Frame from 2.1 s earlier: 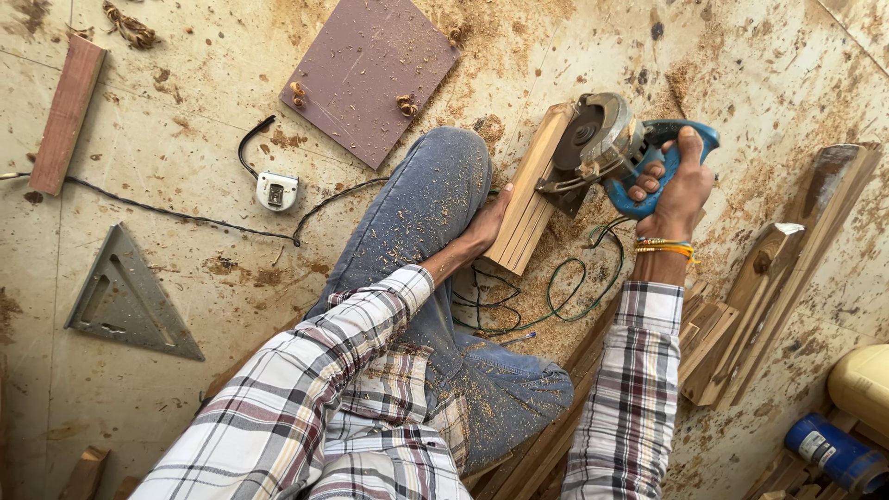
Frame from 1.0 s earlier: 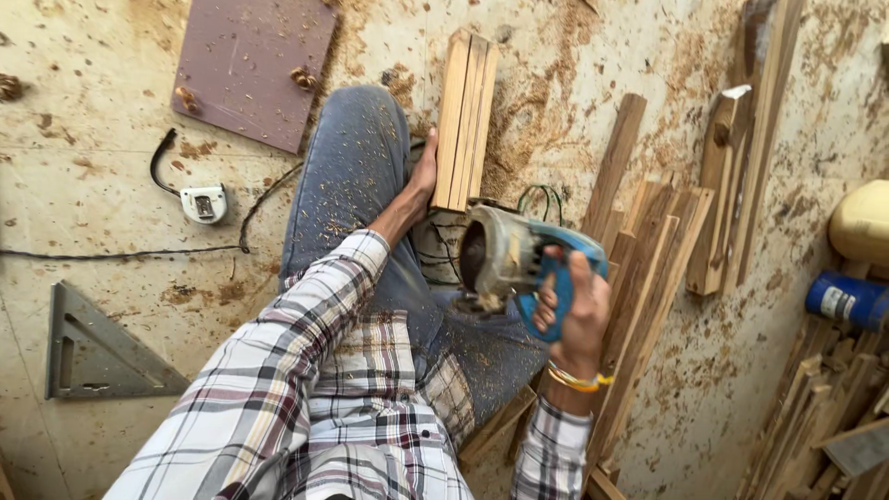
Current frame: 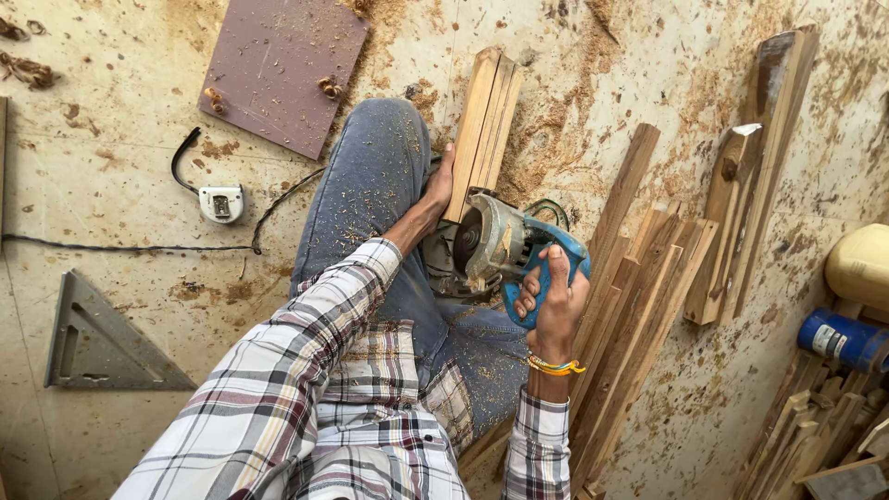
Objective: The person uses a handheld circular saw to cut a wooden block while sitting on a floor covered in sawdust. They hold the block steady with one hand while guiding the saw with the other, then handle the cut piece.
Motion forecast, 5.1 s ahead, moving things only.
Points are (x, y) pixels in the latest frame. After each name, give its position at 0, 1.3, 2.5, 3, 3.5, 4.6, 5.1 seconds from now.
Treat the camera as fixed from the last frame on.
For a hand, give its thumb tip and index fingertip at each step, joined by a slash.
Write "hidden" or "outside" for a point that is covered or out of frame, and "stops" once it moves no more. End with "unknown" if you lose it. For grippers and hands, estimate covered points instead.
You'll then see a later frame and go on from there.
blue handheld circular saw: (514, 250) (521, 175) (539, 101) (548, 63) (579, 73) (517, 272) (531, 252)
right hand: (558, 249)/(539, 260) (573, 160)/(556, 176) (592, 69)/(577, 91) (603, 24)/(586, 50) (665, 60)/(617, 76) (556, 272)/(536, 282) (561, 248)/(542, 260)

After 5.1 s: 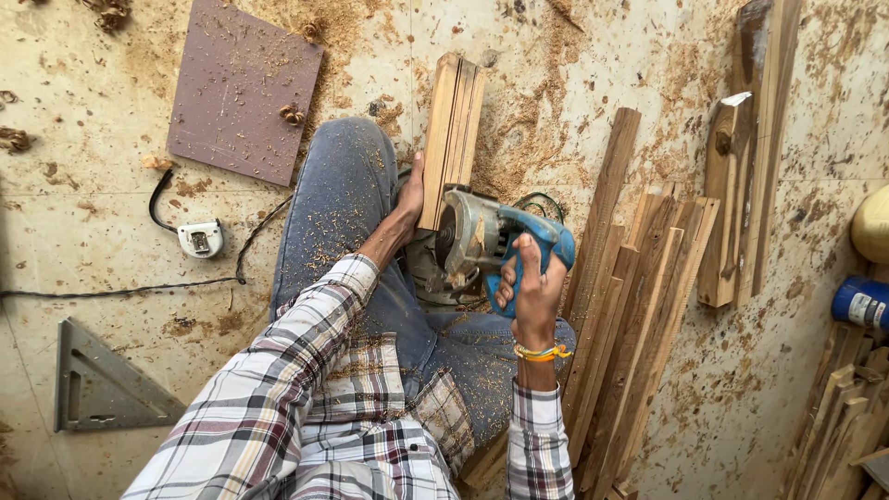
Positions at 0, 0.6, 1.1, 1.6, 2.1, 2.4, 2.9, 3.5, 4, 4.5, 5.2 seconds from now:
blue handheld circular saw: (500, 244) (497, 208) (495, 177) (492, 146) (497, 107) (500, 79) (514, 21) (492, 284) (486, 270) (484, 238) (492, 181)
right hand: (528, 237)/(514, 251) (534, 197)/(519, 212) (538, 159)/(524, 177) (537, 123)/(523, 143) (538, 79)/(527, 101) (546, 42)/(534, 67) outside/(548, 5) (533, 273)/(511, 274) (525, 270)/(510, 279) (522, 234)/(510, 246) (529, 168)/(517, 183)

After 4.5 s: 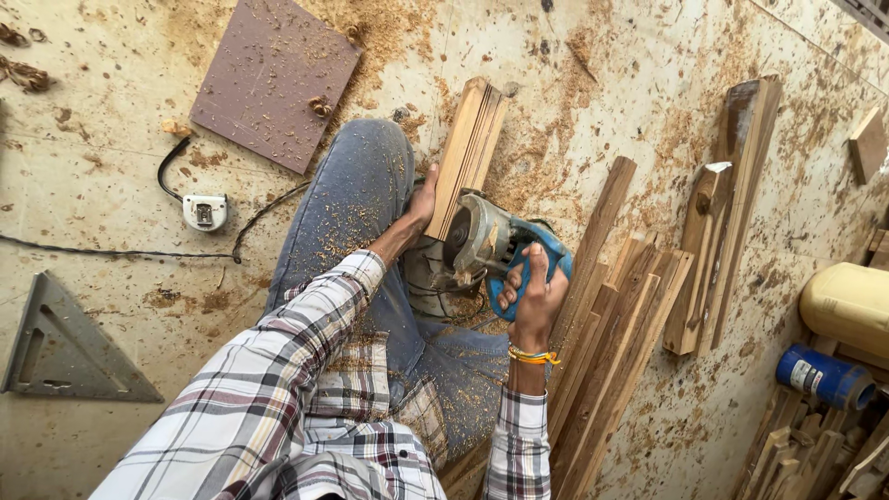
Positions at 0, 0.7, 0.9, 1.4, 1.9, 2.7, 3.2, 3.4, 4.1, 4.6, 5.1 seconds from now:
blue handheld circular saw: (500, 246) (514, 193) (518, 179) (523, 147) (532, 107) (537, 205) (507, 280) (506, 275) (510, 230) (527, 182) (536, 135)
left hand: (432, 165)/(453, 194) (430, 164)/(450, 188) (431, 165)/(452, 187) (431, 165)/(450, 185) (433, 166)/(454, 188) (429, 160)/(459, 177) (432, 162)/(456, 184) (435, 160)/(458, 183) (433, 158)/(460, 180) (431, 160)/(449, 177) (432, 156)/(450, 179)
right hand: (539, 247)/(523, 257) (553, 185)/(537, 198) (557, 170)/(542, 185) (565, 133)/(549, 150) (582, 82)/(567, 102) (600, 200)/(574, 202) (537, 281)/(519, 288) (538, 277)/(521, 288) (545, 229)/(529, 243) (564, 174)/(549, 189) (577, 120)/(562, 138)

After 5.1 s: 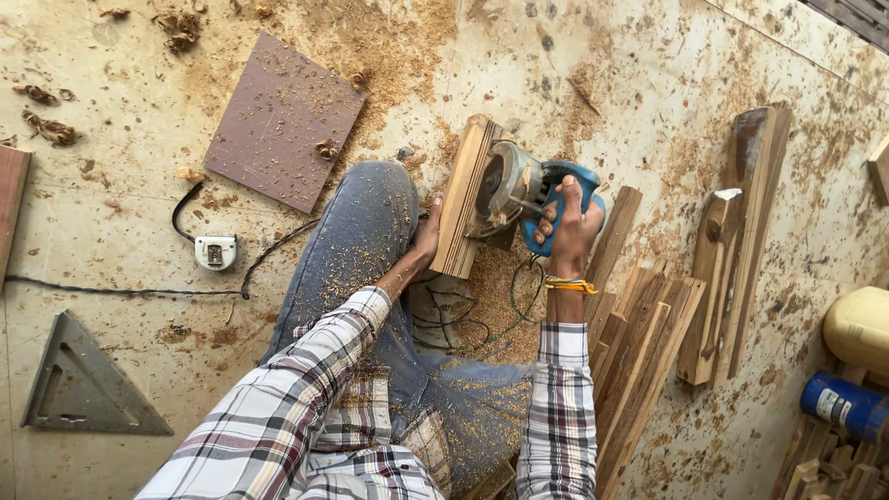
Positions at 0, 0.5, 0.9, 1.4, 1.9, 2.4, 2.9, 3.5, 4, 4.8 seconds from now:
blue handheld circular saw: (532, 192) (546, 144) (565, 131) (504, 332) (512, 324) (513, 306) (520, 264) (522, 218) (534, 172) (569, 130)
right hand: (571, 178)/(558, 194) (585, 122)/(573, 140) (619, 122)/(593, 126) (538, 334)/(518, 335) (540, 330)/(525, 338) (540, 312)/(525, 320) (549, 265)/(534, 276) (560, 205)/(546, 220) (573, 155)/(560, 172) (623, 113)/(597, 120)

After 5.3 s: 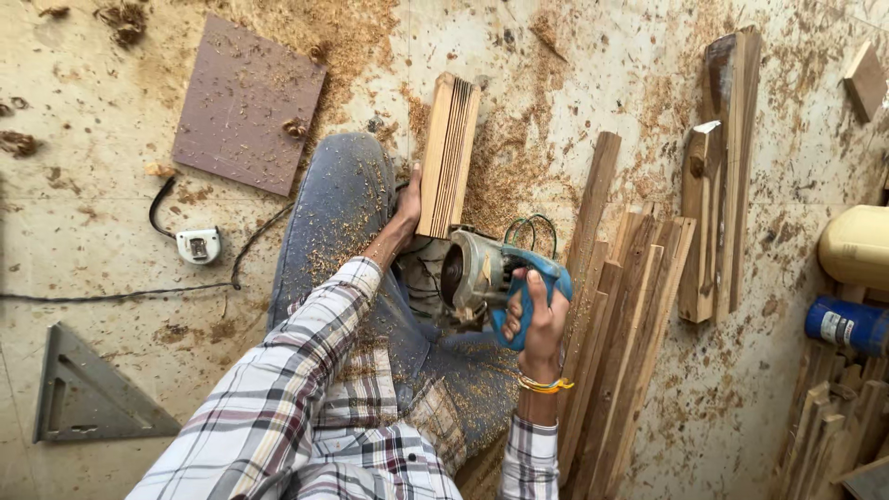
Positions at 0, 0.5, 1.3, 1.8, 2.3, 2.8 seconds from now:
blue handheld circular saw: (500, 281) (497, 265) (499, 241) (502, 216) (499, 206) (570, 263)
left hand: (415, 167)/(442, 183) (413, 163)/(441, 185) (410, 165)/(439, 185) (413, 164)/(441, 184) (416, 168)/(443, 186) (440, 189)/(449, 194)
right hand: (535, 270)/(516, 272) (525, 261)/(510, 267) (524, 236)/(511, 249) (528, 208)/(518, 220) (530, 200)/(521, 201) (615, 298)/(611, 281)

